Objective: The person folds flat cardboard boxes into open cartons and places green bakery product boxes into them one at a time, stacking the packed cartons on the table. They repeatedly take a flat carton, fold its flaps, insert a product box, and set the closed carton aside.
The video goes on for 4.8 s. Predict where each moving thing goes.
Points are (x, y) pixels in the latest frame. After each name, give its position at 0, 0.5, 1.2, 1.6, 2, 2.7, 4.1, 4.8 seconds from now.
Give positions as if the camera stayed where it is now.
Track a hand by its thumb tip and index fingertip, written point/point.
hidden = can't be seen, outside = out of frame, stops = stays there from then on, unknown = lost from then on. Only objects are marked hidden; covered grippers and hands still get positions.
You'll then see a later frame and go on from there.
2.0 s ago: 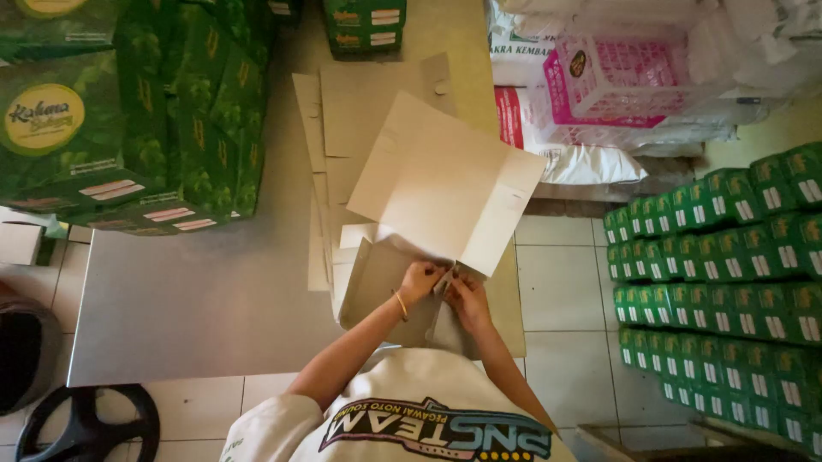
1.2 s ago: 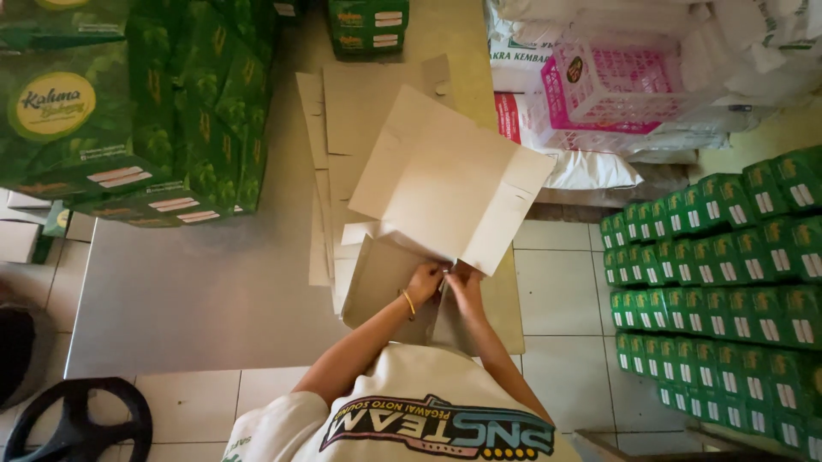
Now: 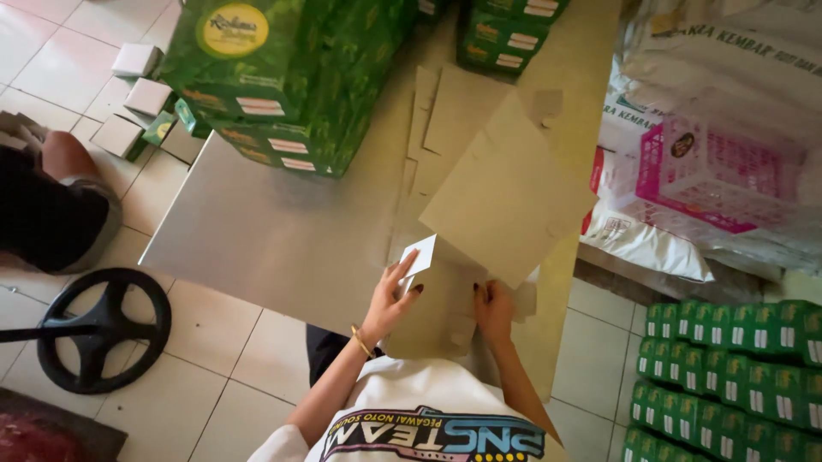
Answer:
green Kaluna Bakery box: (478, 237) (474, 252) (434, 240) (430, 242) (429, 247) (434, 256) (434, 249) (390, 272)
left hand: (419, 291)/(413, 253) (407, 294)/(412, 250) (365, 254)/(360, 262) (367, 268)/(358, 271) (364, 262)/(362, 268) (371, 260)/(359, 270) (343, 220)/(334, 194) (364, 229)/(369, 228)
right hand: (479, 286)/(484, 290) (425, 249)/(431, 243) (366, 263)/(369, 254) (365, 270)/(367, 263) (365, 276)/(369, 268) (368, 276)/(366, 272) (377, 266)/(375, 257) (360, 218)/(369, 205)

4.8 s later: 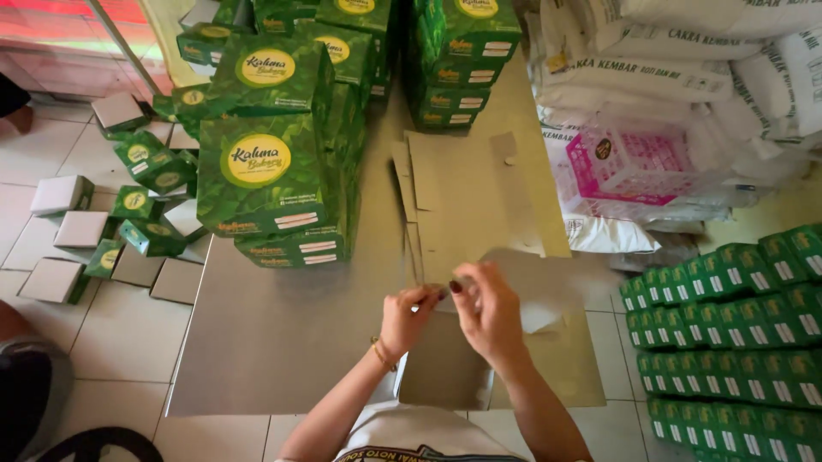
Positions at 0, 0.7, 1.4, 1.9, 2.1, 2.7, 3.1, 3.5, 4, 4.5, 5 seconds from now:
green Kaluna Bakery box: (482, 321) (489, 328) (487, 333) (483, 340) (483, 342) (423, 326) (417, 323) (413, 311) (415, 315) (391, 336) (381, 340)
left hand: (435, 290)/(437, 288) (432, 321)/(435, 312) (443, 326)/(428, 304) (426, 321)/(424, 312) (432, 322)/(427, 314) (360, 280)/(346, 270) (396, 330)/(399, 328) (410, 332)/(411, 326) (441, 352)/(448, 343) (434, 353)/(439, 335) (414, 345)/(423, 330)
right hand: (454, 281)/(460, 268) (447, 335)/(451, 332) (449, 335)/(454, 317) (444, 331)/(441, 318) (445, 324)/(450, 314) (509, 338)/(522, 318) (477, 332)/(473, 319) (482, 349)/(480, 340) (467, 348)/(469, 338) (468, 358)/(466, 353) (458, 354)/(453, 348)

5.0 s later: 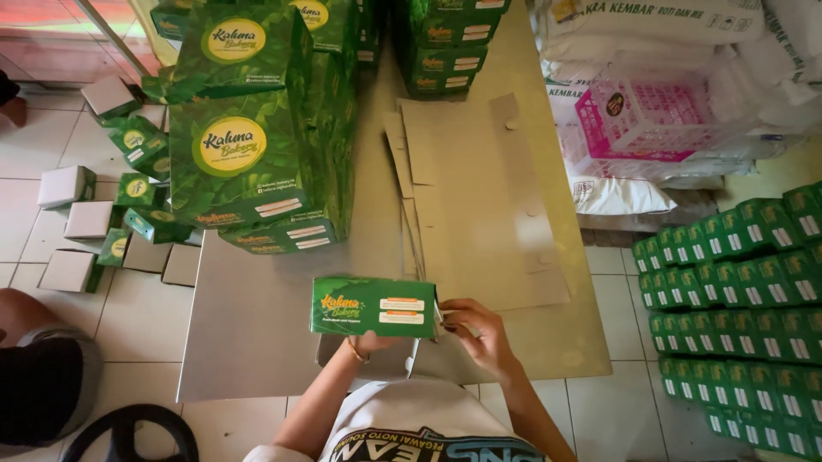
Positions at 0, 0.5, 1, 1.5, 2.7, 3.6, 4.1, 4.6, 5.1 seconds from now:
green Kaluna Bakery box: (375, 318) (381, 302) (378, 294) (371, 324) (305, 342) (275, 252) (238, 238) (208, 273) (234, 195)
left hand: (411, 320)/(417, 304) (411, 335)/(420, 307) (325, 326)/(326, 305) (323, 328)/(329, 330) (275, 359)/(259, 343) (242, 264)/(229, 247) (201, 245)/(205, 231) (171, 293)/(168, 271) (193, 209)/(183, 187)
right hand: (453, 326)/(448, 322) (445, 308)/(452, 304) (426, 290)/(427, 275) (440, 313)/(415, 296) (349, 370)/(351, 324) (319, 291)/(341, 252) (283, 285)/(311, 238) (259, 323)/(289, 267) (290, 242)/(318, 198)

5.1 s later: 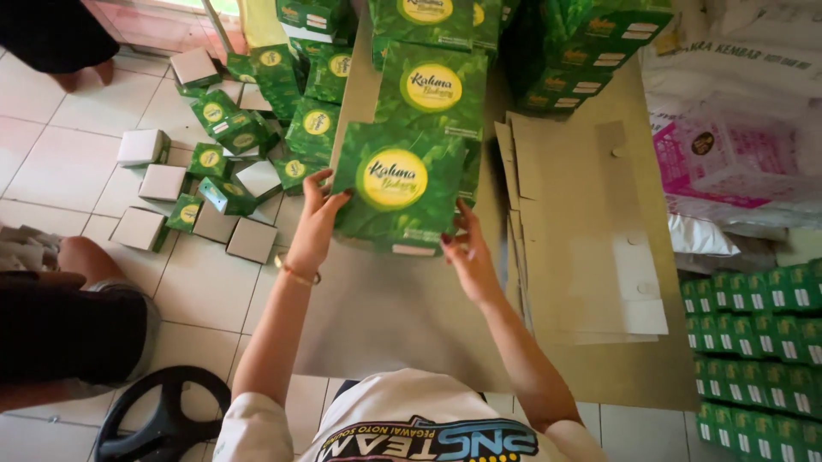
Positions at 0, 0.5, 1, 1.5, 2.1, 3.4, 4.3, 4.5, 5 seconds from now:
green Kaluna Bakery box: (397, 187) (421, 149) (419, 137) (431, 87) (433, 55) stops
flat cardboard box blank: (582, 225) (582, 225) (582, 225) (582, 225) (582, 225) (564, 255) (566, 246) (563, 249) (563, 254)
left hand: (343, 194)/(333, 171) (367, 154)/(362, 136) (370, 141)/(367, 128) (382, 91)/(378, 79) (351, 125)/(351, 111) (528, 296)/(535, 291) (529, 321)/(526, 326) (541, 329)/(540, 337) (518, 330)/(517, 337)
right hand: (443, 240)/(462, 201) (465, 198)/(477, 171) (465, 183)/(476, 162) (477, 127)/(483, 104) (501, 180)/(516, 156) (550, 371)/(545, 318) (575, 333)/(583, 337) (563, 325)/(566, 326) (557, 342)/(554, 334)

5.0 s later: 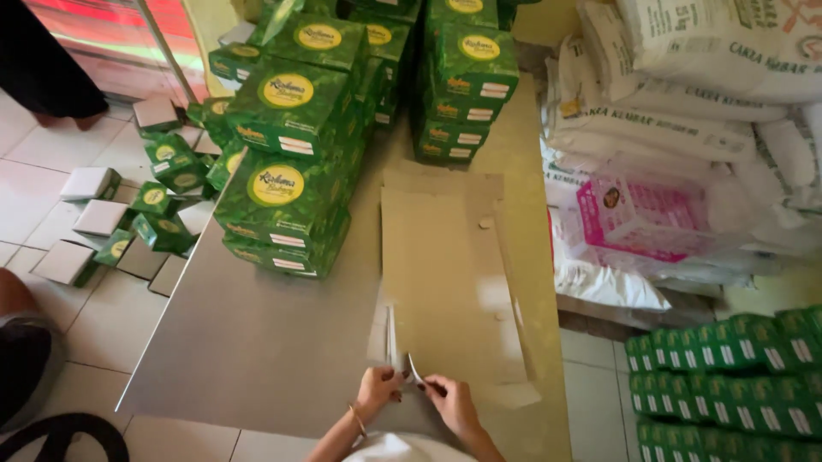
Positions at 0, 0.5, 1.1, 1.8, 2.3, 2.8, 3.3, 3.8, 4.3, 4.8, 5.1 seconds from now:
flat cardboard box blank: (446, 295) (446, 290) (445, 291) (442, 286) (433, 287) (437, 290) (437, 300) (435, 297) (427, 295) (425, 303) (422, 302)
left hand: (401, 374)/(399, 382) (407, 368)/(409, 377) (404, 377)/(405, 385) (398, 372)/(402, 382) (401, 371)/(392, 378) (399, 379)/(394, 383) (398, 376)/(386, 383) (382, 365)/(381, 345) (442, 398)/(434, 394) (433, 382)/(430, 389) (442, 382)/(429, 393)
right hand: (424, 385)/(423, 377) (422, 387)/(422, 385) (420, 388)/(418, 380) (418, 384)/(415, 377) (412, 380)/(406, 362) (409, 379)/(401, 370) (501, 358)/(522, 347) (480, 379)/(483, 384) (467, 390)/(460, 389) (435, 392)/(431, 390) (439, 389)/(435, 393)

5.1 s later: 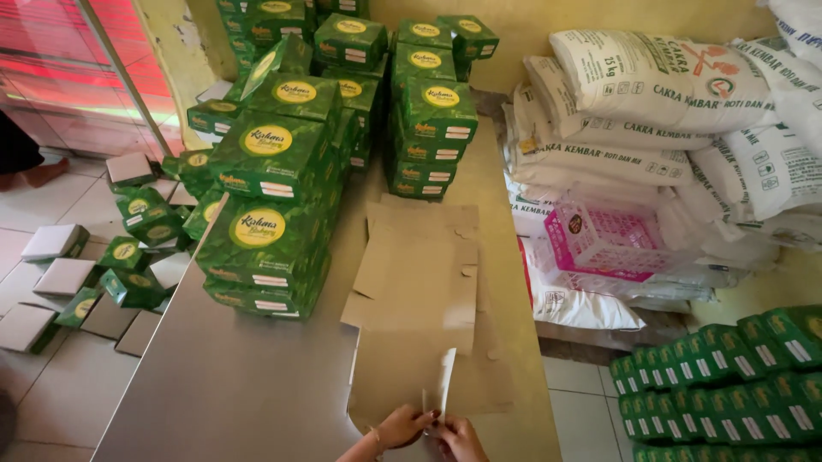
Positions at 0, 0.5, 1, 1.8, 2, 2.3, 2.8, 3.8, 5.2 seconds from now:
left hand: (436, 415)/(423, 429) (437, 419)/(426, 422) (432, 432)/(422, 431) (427, 426)/(430, 432) (427, 432)/(430, 433) (424, 431)/(426, 433) (428, 435)/(431, 438) (429, 440)/(429, 440) (428, 447)/(427, 446)
right hand: (434, 424)/(430, 429) (437, 427)/(434, 423) (437, 435)/(432, 431) (439, 431)/(437, 439) (434, 434)/(434, 444) (432, 436)/(433, 444) stops

